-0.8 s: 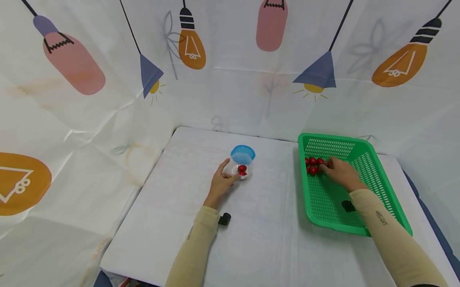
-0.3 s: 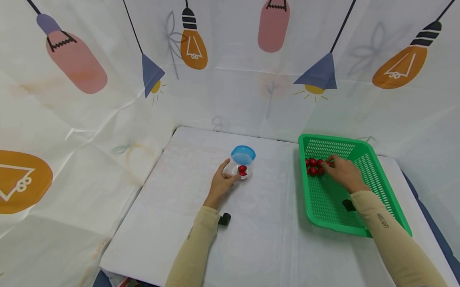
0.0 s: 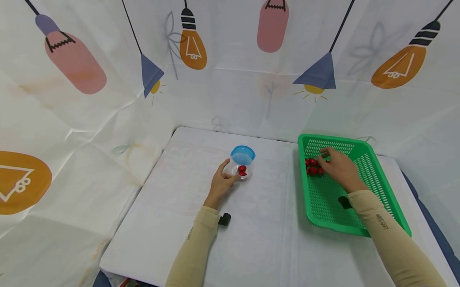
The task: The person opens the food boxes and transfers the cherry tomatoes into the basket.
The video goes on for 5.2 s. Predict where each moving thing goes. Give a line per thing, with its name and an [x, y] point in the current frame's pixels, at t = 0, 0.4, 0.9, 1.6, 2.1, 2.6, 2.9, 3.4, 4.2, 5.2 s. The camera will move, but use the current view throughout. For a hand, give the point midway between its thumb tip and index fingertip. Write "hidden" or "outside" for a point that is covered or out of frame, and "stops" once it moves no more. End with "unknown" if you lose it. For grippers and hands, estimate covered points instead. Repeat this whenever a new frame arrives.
red cherry tomato: [242, 168] [242, 168] [242, 168] [242, 168] [242, 168] [242, 169] [242, 169] [241, 169] [241, 163] [254, 155]
right hand: [322, 155] [301, 150] [276, 152] [251, 163] [243, 168] [241, 168] [240, 172] [240, 171] [240, 166] [253, 157]

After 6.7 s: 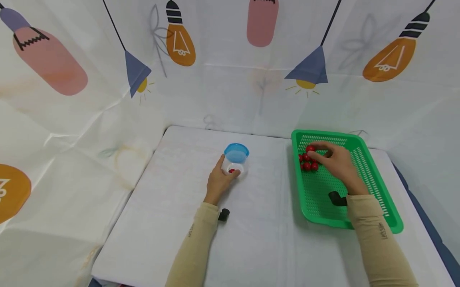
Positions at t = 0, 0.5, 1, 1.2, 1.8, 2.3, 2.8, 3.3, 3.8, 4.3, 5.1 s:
red cherry tomato: [310, 149] [320, 155] [322, 161] [320, 165] [321, 169] stops
right hand: [312, 150] [323, 155] [326, 163] [324, 165] [325, 168] [325, 168] [320, 156] [284, 153] [253, 160] [238, 164] [232, 169]

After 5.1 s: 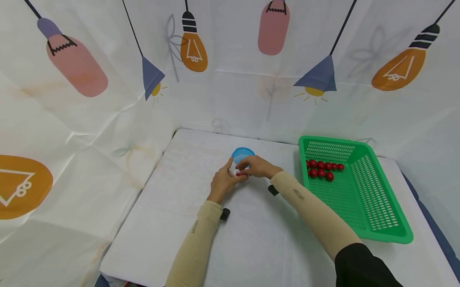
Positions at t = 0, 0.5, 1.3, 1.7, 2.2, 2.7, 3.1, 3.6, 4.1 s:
red cherry tomato: [239, 175] [239, 173] [239, 172] [239, 171] [238, 169] [240, 163] [249, 156] [266, 147] [291, 144]
right hand: [239, 173] [240, 176] [240, 176] [240, 176] [239, 172] [241, 167] [249, 157] [268, 148] [294, 144]

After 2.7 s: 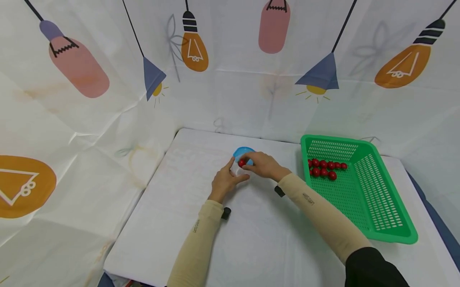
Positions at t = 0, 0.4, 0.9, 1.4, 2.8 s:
red cherry tomato: [242, 163] [250, 155] [267, 146] [292, 143] [340, 163]
right hand: [242, 166] [250, 157] [269, 148] [295, 143] [345, 163]

